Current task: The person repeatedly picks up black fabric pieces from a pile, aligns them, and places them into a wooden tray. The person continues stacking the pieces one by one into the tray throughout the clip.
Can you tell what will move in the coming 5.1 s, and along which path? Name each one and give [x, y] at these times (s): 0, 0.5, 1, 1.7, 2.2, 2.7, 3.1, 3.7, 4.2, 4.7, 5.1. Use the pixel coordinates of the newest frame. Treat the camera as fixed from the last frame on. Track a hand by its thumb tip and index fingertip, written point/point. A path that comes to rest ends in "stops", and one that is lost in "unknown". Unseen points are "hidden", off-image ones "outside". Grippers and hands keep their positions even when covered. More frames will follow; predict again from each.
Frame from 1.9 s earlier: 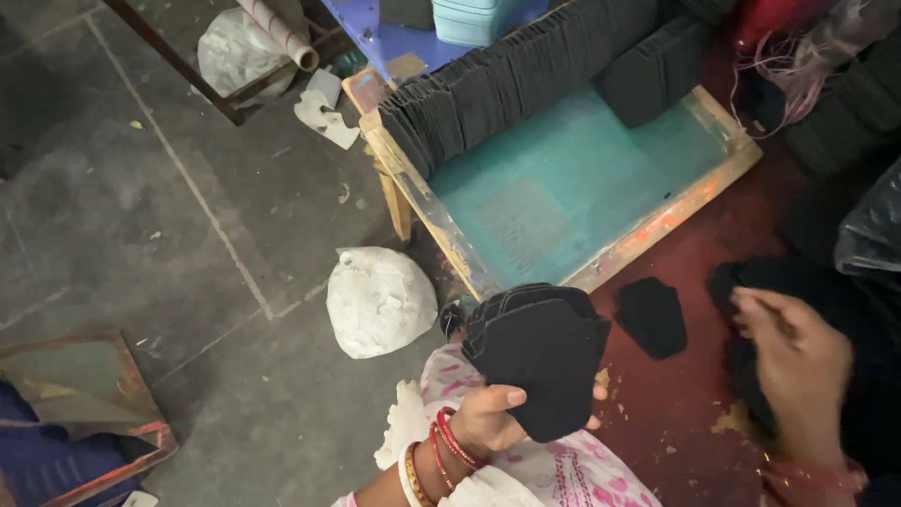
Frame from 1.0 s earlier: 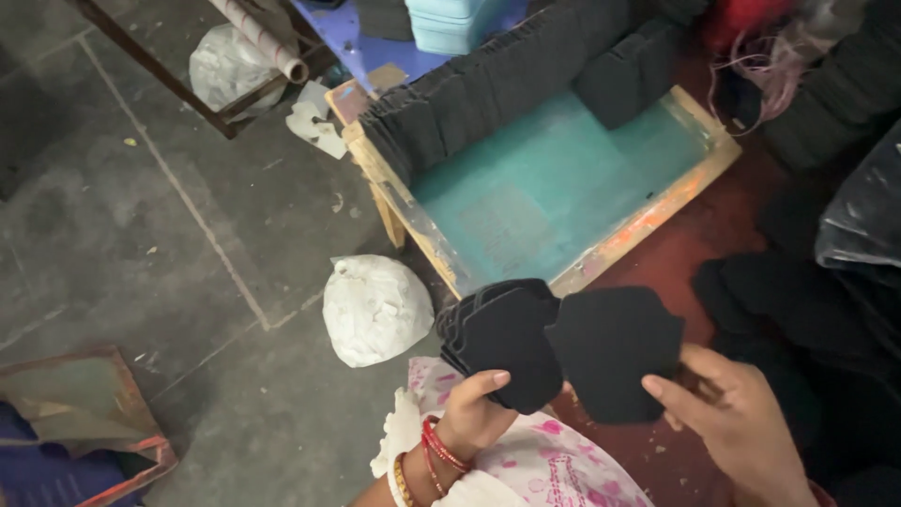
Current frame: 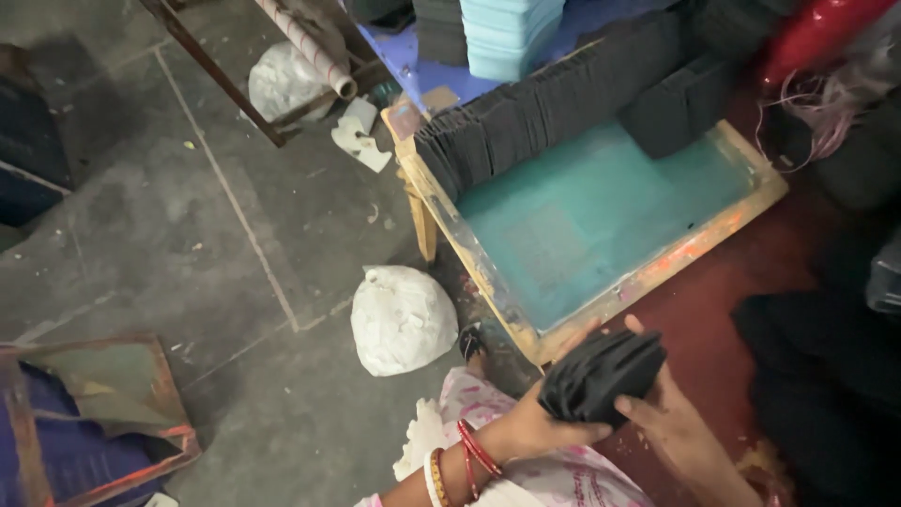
thick stack of black fabric pieces: [602, 377] [648, 376] [647, 381] [641, 164] [638, 121] [639, 128] stops
few black fabric pieces: hidden hidden hidden hidden hidden hidden hidden hidden hidden [785, 380] [738, 391]
left hand: [602, 422]/[600, 335] [626, 400]/[627, 320] [623, 395]/[639, 320] [550, 305]/[541, 255] [537, 334]/[552, 324] [542, 329]/[554, 311] [508, 336]/[509, 301] [516, 358]/[521, 315] [555, 396]/[572, 362] [547, 396]/[560, 372] [574, 404]/[583, 379]
right hand: [614, 399]/[638, 326] [655, 405]/[684, 344] [657, 411]/[677, 356] [640, 189]/[675, 161] [627, 151]/[687, 119] [654, 175]/[716, 150] outside outside outside [810, 364]/[838, 353] [735, 378]/[763, 351]

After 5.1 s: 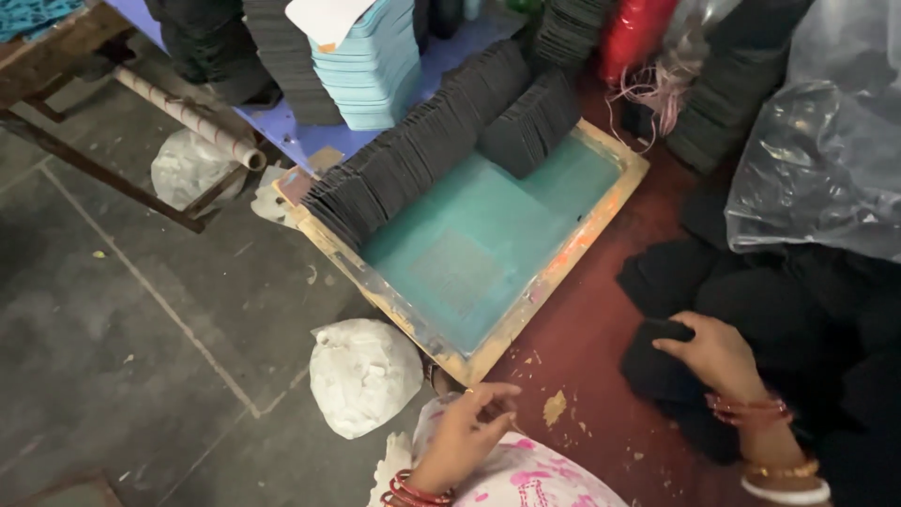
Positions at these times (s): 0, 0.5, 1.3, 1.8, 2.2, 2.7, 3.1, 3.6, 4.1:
few black fabric pieces: [662, 359] [556, 374] [538, 382] [574, 374] [578, 363] [582, 372] [582, 372] [582, 372] hidden
black fabric piece: hidden hidden hidden [675, 279] [675, 279] [665, 281] [662, 269] [646, 348] [578, 358]
left hand: [511, 416]/[514, 390] [505, 385]/[533, 368] [500, 391]/[510, 365] [520, 397]/[527, 374] [508, 404]/[504, 366] [496, 410]/[492, 382] [507, 412]/[509, 399] [505, 408]/[511, 397] [501, 408]/[507, 397]
right hand: [653, 349]/[672, 318] [593, 424]/[574, 404] [720, 349]/[730, 339] [615, 374]/[622, 369] [592, 366]/[611, 325] [679, 265]/[663, 231] [683, 278]/[685, 262] [674, 360]/[667, 324] [575, 381]/[585, 366]

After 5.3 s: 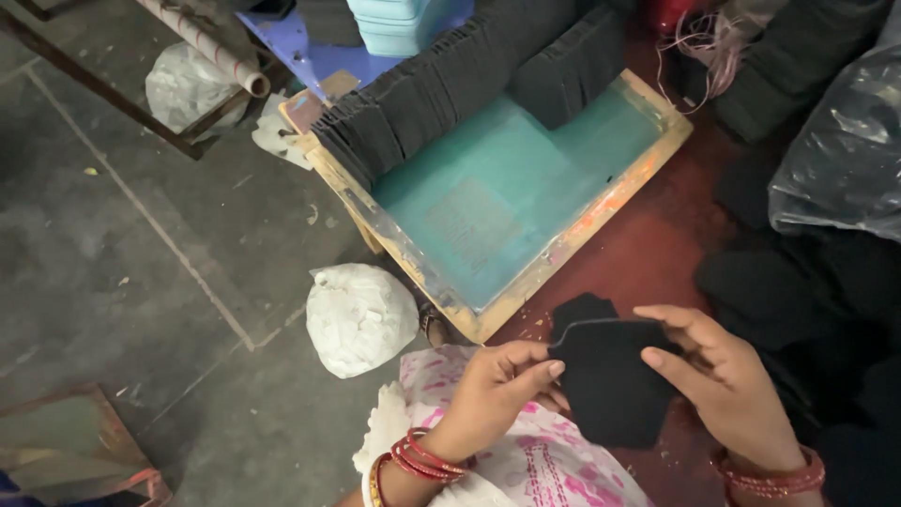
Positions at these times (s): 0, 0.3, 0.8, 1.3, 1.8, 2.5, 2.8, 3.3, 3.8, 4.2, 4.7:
black fabric piece: [614, 380] [606, 369] [573, 345] [581, 354] [591, 334] [584, 339] hidden hidden hidden hidden hidden
small bunch of black fabric pieces: [753, 296] [753, 296] [753, 296] [753, 296] [753, 296] [670, 302] [591, 365] [551, 334] [543, 337] [515, 338] [552, 336]
left hand: [553, 370]/[565, 367] [544, 364]/[552, 364] [551, 376]/[558, 343] [539, 362]/[556, 341] [504, 352]/[511, 333] [524, 357]/[523, 328] [555, 366]/[569, 333] [532, 347]/[540, 310] [522, 359]/[529, 308] [511, 348]/[522, 311] [512, 349]/[526, 316]
right hand: [647, 358]/[640, 318] [648, 364]/[644, 303] [576, 380]/[583, 339] [632, 364]/[638, 343] [611, 339]/[618, 317] [692, 311]/[700, 256] [607, 357]/[587, 295] [534, 389]/[552, 345] [533, 390]/[545, 347] [715, 324]/[730, 308] [599, 349]/[622, 316]

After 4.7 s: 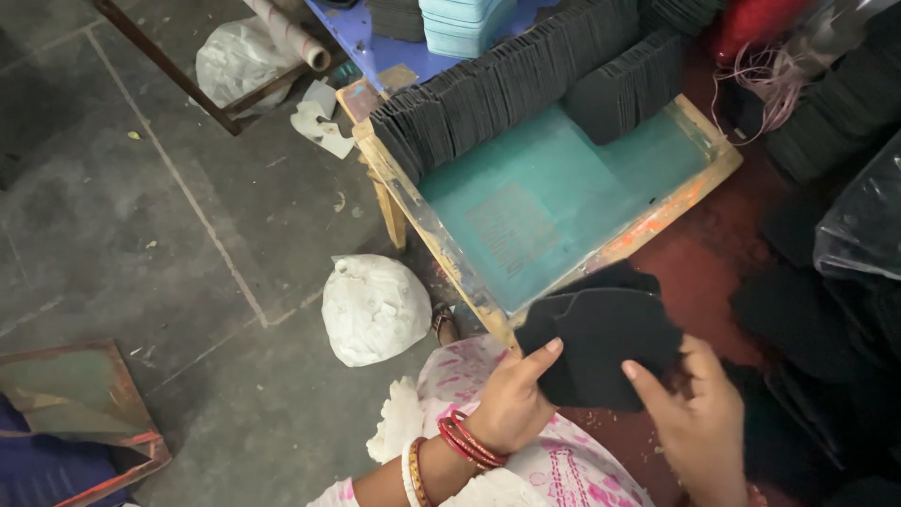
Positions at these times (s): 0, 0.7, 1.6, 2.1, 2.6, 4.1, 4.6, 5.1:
small bunch of black fabric pieces: [598, 348] [601, 396] [609, 321] [661, 320] [626, 357] hidden hidden hidden
small bunch of black fabric pieces: hidden hidden hidden hidden [781, 311] [643, 329] [615, 333] [606, 331]
left hand: [554, 357]/[571, 326] [528, 323]/[585, 318] [589, 346]/[593, 297] [578, 347]/[535, 284] [538, 355]/[519, 306] [559, 306]/[565, 282] [562, 318]/[584, 302] [557, 320]/[572, 300]
right hand: [638, 368]/[664, 338] [622, 404]/[620, 377] [621, 344]/[639, 307] [676, 322]/[697, 274] [740, 345]/[786, 306] [669, 342]/[672, 294] [628, 367]/[659, 302] [756, 338]/[748, 326]

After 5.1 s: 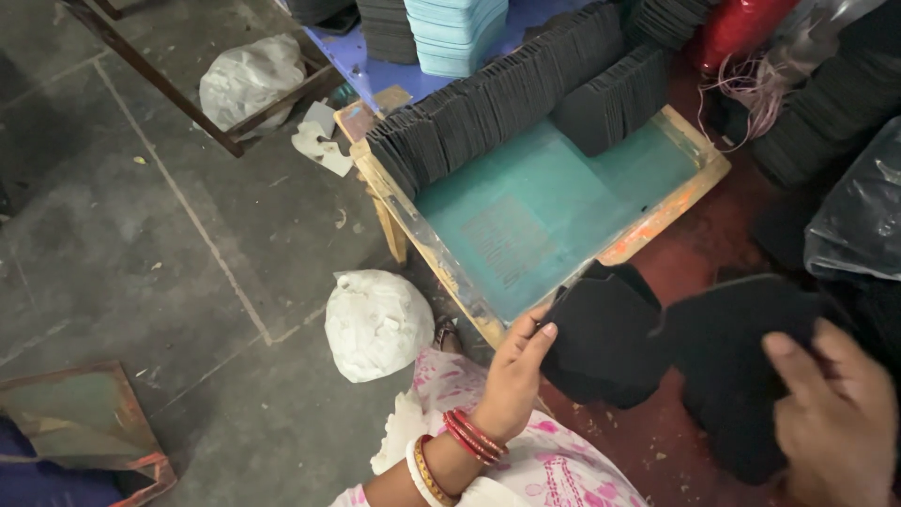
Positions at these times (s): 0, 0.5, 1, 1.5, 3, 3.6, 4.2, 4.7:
small bunch of black fabric pieces: [598, 338] [605, 345] [590, 331] [574, 324] [589, 346] [558, 331] [622, 365] [622, 365]
black fabric piece: [753, 298] [753, 298] [753, 298] [753, 298] [753, 298] [753, 298] [753, 298] [728, 280]
left hand: [550, 328]/[565, 308] [557, 335]/[572, 319] [536, 326]/[553, 313] [533, 339]/[539, 320] [544, 358]/[541, 323] [525, 340]/[523, 312] [545, 362]/[554, 347] [531, 357]/[539, 347]
right hand: [744, 341]/[737, 329] [629, 363]/[651, 306] [663, 347]/[683, 312] [639, 354]/[670, 313] [638, 365]/[645, 367] [645, 379]/[668, 372] [658, 361]/[695, 331] [740, 292]/[755, 269]

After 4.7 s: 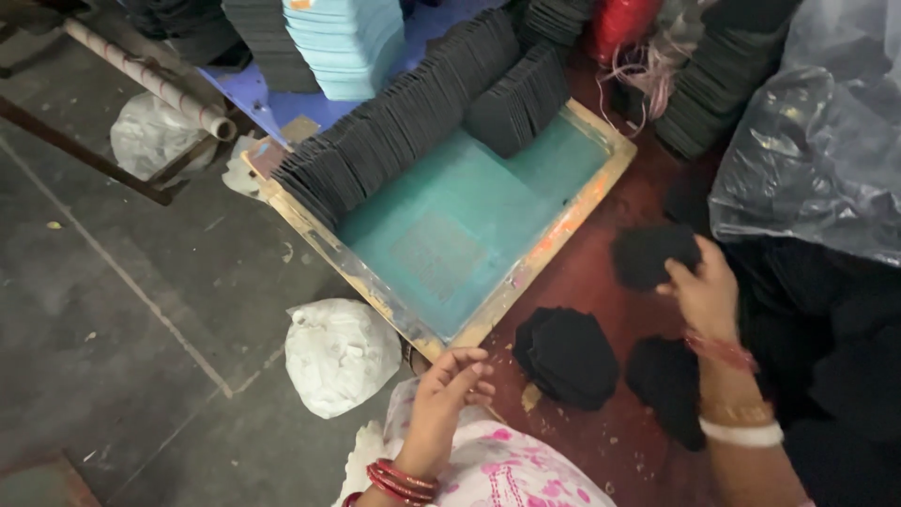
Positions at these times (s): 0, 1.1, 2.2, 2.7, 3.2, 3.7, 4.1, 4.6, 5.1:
black fabric piece: [655, 258] [580, 351] hidden hidden hidden hidden hidden hidden hidden
few black fabric pieces: [667, 383] [697, 377] [546, 371] [557, 355] [489, 325] [476, 330] [540, 346] [563, 356] [572, 359]
left hand: [477, 366]/[485, 355] [503, 371]/[505, 346] [513, 380]/[544, 359] [514, 385]/[525, 343] [449, 347]/[466, 333] [453, 356]/[456, 327] [498, 372]/[512, 353] [507, 392]/[516, 378] [495, 383]/[504, 376]
right hand: [668, 267]/[678, 243] [703, 377]/[724, 347] [645, 357]/[649, 332] [617, 362]/[605, 353] [602, 364]/[591, 335] [589, 362]/[605, 326] [559, 362]/[559, 359] [584, 340]/[594, 311] [684, 396]/[705, 341]

